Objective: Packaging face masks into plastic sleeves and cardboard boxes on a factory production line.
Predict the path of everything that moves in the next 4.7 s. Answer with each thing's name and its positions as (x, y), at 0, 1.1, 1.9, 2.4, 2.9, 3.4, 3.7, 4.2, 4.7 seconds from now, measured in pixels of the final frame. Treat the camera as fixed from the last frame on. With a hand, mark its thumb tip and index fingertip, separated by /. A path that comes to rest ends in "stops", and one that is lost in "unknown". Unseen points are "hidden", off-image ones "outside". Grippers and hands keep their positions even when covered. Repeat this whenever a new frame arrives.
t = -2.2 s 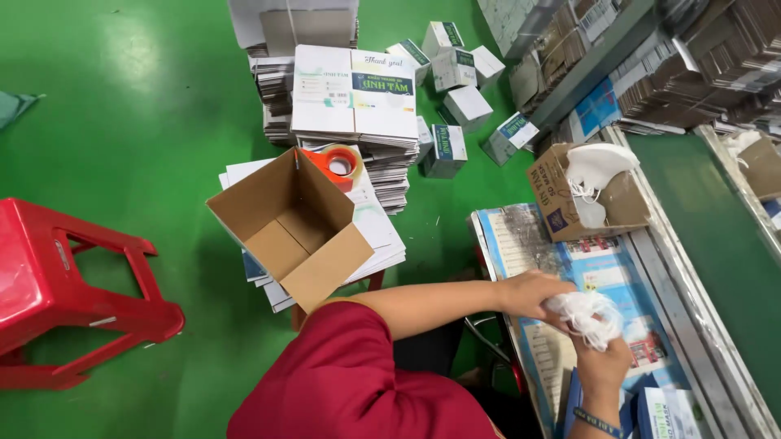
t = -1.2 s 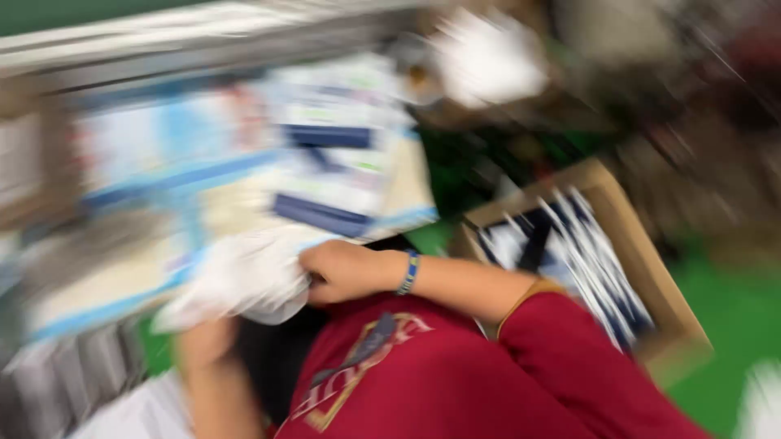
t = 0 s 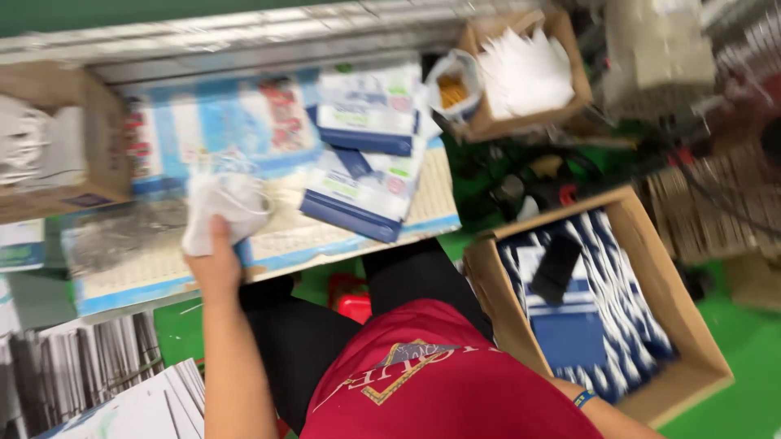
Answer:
stack of white face masks: (225, 210) (385, 190) (373, 173) (304, 183) (289, 197) hidden hidden hidden hidden
blue and white mask pouch: (367, 110) (383, 102) (370, 108) (369, 124) (341, 142) (362, 308) (374, 285) (378, 282) (316, 331)
left hand: (217, 216)/(213, 206) (367, 183)/(358, 142) (357, 168)/(357, 144) (295, 163)/(297, 150) (297, 190)/(296, 172) (377, 288)/(380, 276) (370, 313)/(378, 308) (346, 262)/(335, 249) (280, 297)/(270, 295)

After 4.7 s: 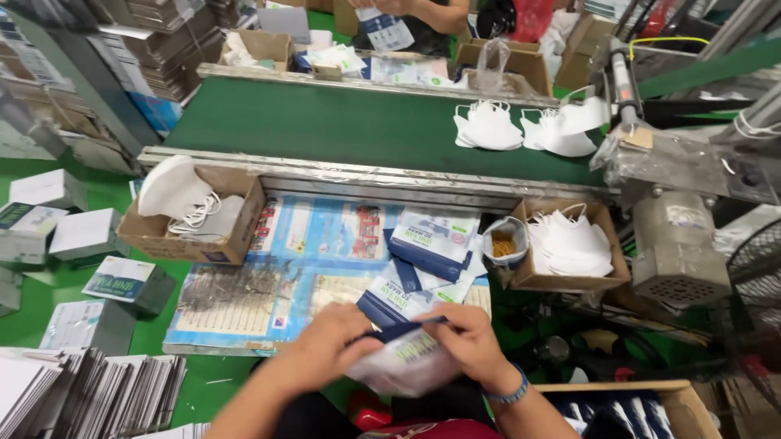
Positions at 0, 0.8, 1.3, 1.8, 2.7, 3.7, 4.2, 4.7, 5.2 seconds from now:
stack of white face masks: (488, 127) (503, 118) (429, 137) (421, 175) (337, 278) (342, 307) (357, 295) (378, 300) (444, 312)
single white face mask: hidden hidden hidden (449, 118) (377, 210) hidden hidden hidden hidden
blue and white mask pouch: (408, 357) (305, 241) (325, 236) stops
blue and white mask pouch: (432, 243) (432, 243) (432, 243) (432, 243) (432, 243) (432, 243) (432, 243) (456, 230) (445, 239)
left hand: (373, 340)/(365, 338) (341, 274)/(330, 252) (431, 151)/(403, 149) (415, 197)/(403, 166) (349, 303)/(338, 280) (350, 310)/(342, 283) (352, 309)/(341, 290) (365, 310)/(372, 287) (446, 312)/(443, 272)
right hand: (424, 332)/(413, 325) (495, 142)/(526, 125) (444, 166)/(452, 153) (475, 153)/(454, 152) (389, 204)/(390, 190) (363, 311)/(358, 292) (362, 318)/(358, 301) (456, 260)/(458, 257) (452, 253)/(445, 240)

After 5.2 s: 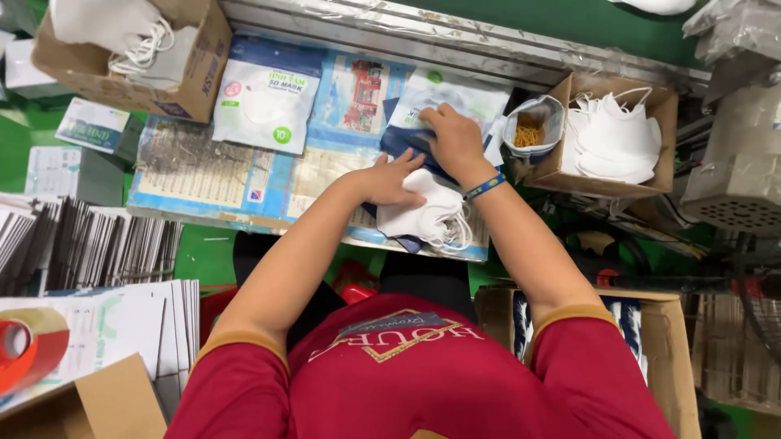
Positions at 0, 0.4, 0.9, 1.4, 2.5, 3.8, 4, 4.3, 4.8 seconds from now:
stack of white face masks: (423, 212) (402, 163) (382, 178) hidden hidden hidden hidden hidden hidden
stack of white face masks: outside outside outside outside outside outside outside outside (323, 98)
blue and white mask pouch: (437, 122) (440, 143) (429, 137) (444, 305) (450, 266) (269, 88) stops
left hand: (420, 206)/(421, 157) (390, 161)/(398, 147) (387, 188)/(393, 168) (424, 310)/(420, 307) (414, 253)/(409, 245) outside outside outside (318, 142)/(292, 87)
right hand: (436, 137)/(431, 119) (451, 136)/(439, 127) (404, 199)/(397, 159) (423, 308)/(408, 255) (463, 234)/(460, 233) outside outside outside (354, 143)/(345, 135)

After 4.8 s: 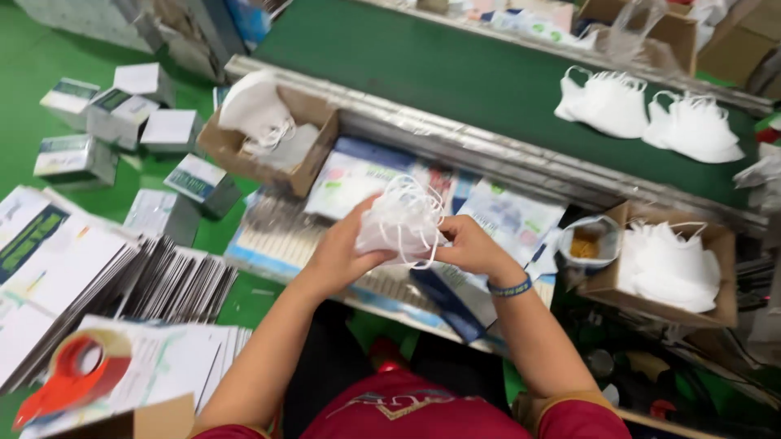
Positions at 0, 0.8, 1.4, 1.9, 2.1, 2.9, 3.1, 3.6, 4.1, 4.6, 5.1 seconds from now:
stack of white face masks: (402, 222) (362, 266) (473, 332) (483, 326) (454, 293) hidden hidden hidden hidden hidden hidden
stack of white face masks: (604, 105) (604, 105) (604, 105) (604, 105) (604, 105) (604, 105) (604, 105) (604, 105) (604, 105) (518, 75) (454, 202)
blue and white mask pouch: (506, 222) (506, 222) (506, 222) (516, 232) (507, 258) (450, 343) (477, 438) (478, 386) (350, 197) stops
left hand: (390, 255)/(377, 202) (348, 281)/(344, 238) (461, 317)/(483, 268) (483, 315)/(493, 273) (453, 277)/(467, 262) (442, 352)/(463, 341) outside/(474, 431) (445, 372)/(445, 357) (369, 147)/(378, 117) (518, 57)/(490, 45) (420, 235)/(420, 207)
right hand: (425, 255)/(419, 244) (374, 284)/(368, 263) (505, 268)/(512, 269) (515, 241)/(505, 231) (516, 252)/(503, 243) (412, 403)/(397, 359) (448, 423)/(445, 375) (478, 362)/(482, 360) (494, 156)/(502, 136) (513, 101)/(545, 84) (467, 228)/(459, 214)

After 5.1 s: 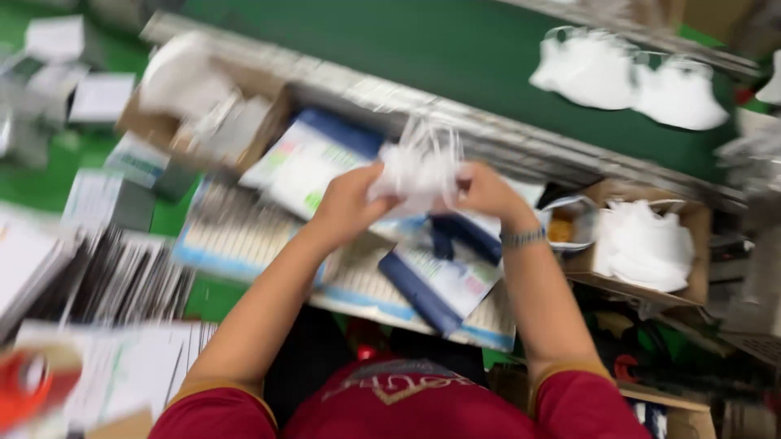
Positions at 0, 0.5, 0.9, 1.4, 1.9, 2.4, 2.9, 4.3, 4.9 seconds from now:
stack of white face masks: (419, 171) (330, 277) (315, 341) (455, 294) (451, 294) (441, 257) (384, 256) hidden hidden
blue and white mask pouch: (478, 222) (478, 222) (478, 222) (476, 209) (473, 208) (480, 243) (444, 228) (413, 351) (335, 144)
left hand: (395, 201)/(394, 171) (332, 281)/(328, 256) (316, 311)/(329, 292) (447, 279)/(461, 233) (448, 284)/(458, 234) (435, 247)/(445, 230) (397, 248)/(408, 235) (398, 347)/(401, 326) (329, 120)/(319, 72)
right hand: (442, 194)/(432, 179) (338, 281)/(348, 255) (443, 248)/(442, 240) (475, 239)/(477, 236) (474, 231)/(477, 220) (493, 229)/(482, 216) (409, 265)/(411, 226) (426, 336)/(434, 341) (386, 128)/(389, 130)

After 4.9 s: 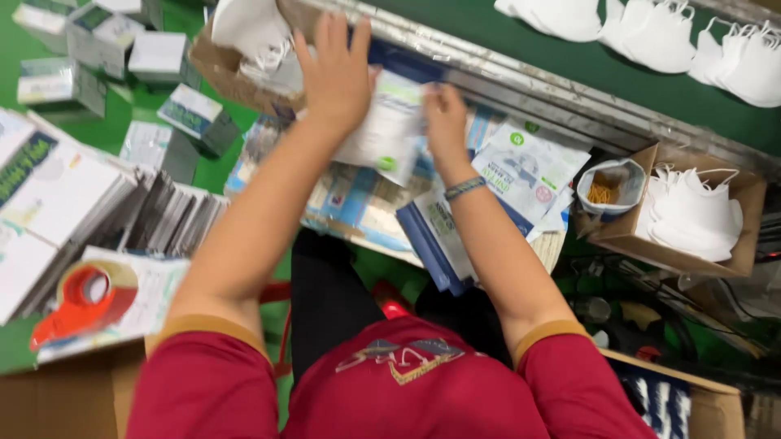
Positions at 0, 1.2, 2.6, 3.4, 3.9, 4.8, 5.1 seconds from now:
stack of white face masks: (552, 16) (477, 57) (494, 255) (460, 206) (433, 218) hidden hidden
blue and white mask pouch: (384, 112) (359, 117) stops
blue and white mask pouch: (527, 174) (527, 174) (519, 170) (500, 178) (487, 179) (450, 264) (443, 275)
left hand: (380, 84)/(373, 36) (441, 105)/(434, 79) (485, 249)/(496, 206) (454, 190)/(467, 178) (445, 204)/(453, 194) (430, 295)/(434, 287) (434, 286)/(430, 247)
right hand: (435, 94)/(437, 97) (484, 109)/(480, 94) (515, 208)/(519, 210) (512, 172)/(500, 161) (460, 210)/(464, 177) (458, 268)/(451, 252) (464, 245)/(463, 236)

